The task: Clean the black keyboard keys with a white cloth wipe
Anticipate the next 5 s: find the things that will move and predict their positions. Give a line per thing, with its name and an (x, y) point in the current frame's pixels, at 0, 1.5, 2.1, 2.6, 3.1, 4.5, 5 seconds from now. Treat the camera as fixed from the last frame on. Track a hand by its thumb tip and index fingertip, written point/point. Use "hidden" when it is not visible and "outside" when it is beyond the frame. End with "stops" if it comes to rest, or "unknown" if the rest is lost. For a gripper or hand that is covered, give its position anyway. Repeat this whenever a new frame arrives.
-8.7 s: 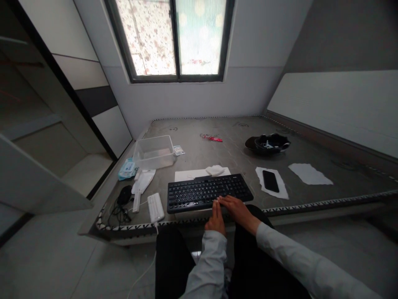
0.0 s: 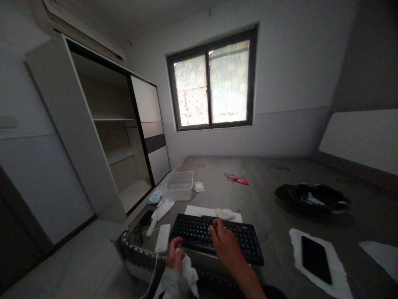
white cloth wipe: (188, 272) (202, 234) (202, 233) (206, 233) (203, 229) (204, 235) (203, 235)
small black keycap: hidden (207, 223) (205, 223) (204, 225) (201, 224) hidden (199, 229)
left hand: (183, 246)/(181, 239) (198, 220)/(199, 224) (195, 220)/(195, 218) (205, 224)/(204, 223) (202, 220)/(199, 224) (200, 231)/(201, 227) (199, 231)/(199, 225)
right hand: (212, 226)/(211, 229) (208, 226)/(208, 225) (206, 225)/(208, 226) (205, 226)/(206, 227) (203, 224)/(203, 220) (201, 221)/(204, 230) (200, 221)/(199, 228)

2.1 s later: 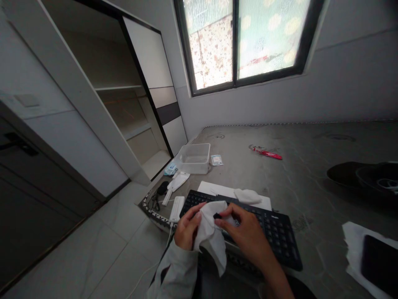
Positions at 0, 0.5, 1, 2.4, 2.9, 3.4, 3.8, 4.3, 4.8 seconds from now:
white cloth wipe: (211, 230) (216, 231) (213, 227) (214, 233) (212, 233) (212, 236) (208, 239) (206, 250) (210, 238)
small black keycap: (216, 216) (214, 220) (211, 219) hidden (207, 224) (207, 222) hidden hidden hidden
left hand: (202, 214)/(204, 205) (216, 220)/(216, 215) (211, 217)/(208, 215) (208, 226)/(210, 221) (207, 226)/(208, 218) (208, 226)/(205, 224) (202, 226)/(203, 227) (198, 232)/(196, 235) (205, 224)/(202, 222)
right hand: (217, 219)/(221, 220) (216, 223)/(218, 222) (213, 221)/(213, 212) (210, 217)/(214, 224) (208, 217)/(208, 222) (210, 219)/(211, 224) (205, 226)/(200, 223) (200, 228)/(202, 232) (205, 216)/(202, 220)

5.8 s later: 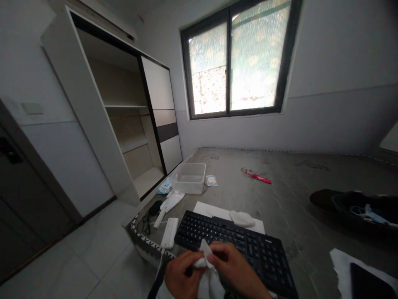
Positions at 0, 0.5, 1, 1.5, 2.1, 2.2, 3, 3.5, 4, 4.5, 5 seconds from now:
white cloth wipe: (208, 272) (222, 273) (221, 270) (210, 270) (220, 265) (220, 264) (206, 267) (213, 267) (215, 261) (211, 265) (212, 266)
left hand: (205, 261)/(208, 260) (218, 260)/(216, 261) (216, 256)/(209, 251) (202, 258)/(211, 250) (214, 257)/(215, 250) (213, 257)/(214, 251) (200, 252)/(200, 250) (208, 253)/(207, 252) (213, 250)/(205, 244) (210, 256)/(206, 248) (209, 252)/(207, 249)
right hand: (206, 257)/(201, 260) (216, 252)/(217, 258) (218, 251)/(218, 253) (209, 253)/(211, 254) (216, 239)/(216, 251) (217, 238)/(216, 250) (206, 254)/(203, 244) (211, 244)/(215, 255) (215, 239)/(209, 240) (206, 245)/(215, 254) (213, 243)/(215, 256)

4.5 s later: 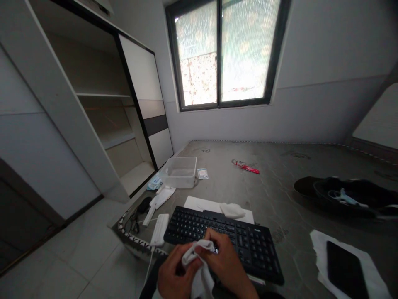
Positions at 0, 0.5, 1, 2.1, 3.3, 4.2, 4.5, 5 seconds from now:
left hand: (199, 258)/(195, 248) (198, 252)/(196, 248) (201, 251)/(199, 257) (185, 252)/(185, 246) (182, 256)/(181, 248) (183, 253)/(182, 249) stops
right hand: (195, 247)/(204, 254) (202, 244)/(204, 255) (205, 245)/(200, 247) (194, 251)/(194, 254) (194, 251)/(190, 246) (189, 252)/(188, 249) (188, 247)/(190, 250) (187, 245)/(189, 247)

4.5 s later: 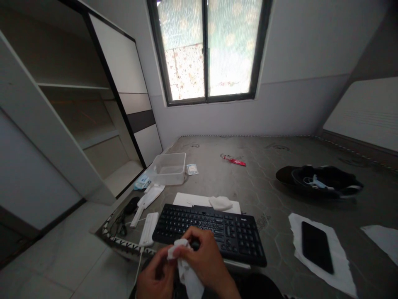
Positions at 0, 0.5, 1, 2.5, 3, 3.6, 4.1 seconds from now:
white cloth wipe: (186, 267) (184, 266) (179, 261) (179, 271) (180, 272) (189, 275) (181, 262)
small black keycap: hidden hidden hidden (177, 247) (179, 246) (183, 247) (198, 235)
right hand: (174, 246)/(177, 249) (173, 245)/(176, 246) (176, 242)/(176, 242) (182, 245)/(184, 240) (193, 247)/(183, 249) (191, 246)/(183, 245) (199, 238)/(201, 237)

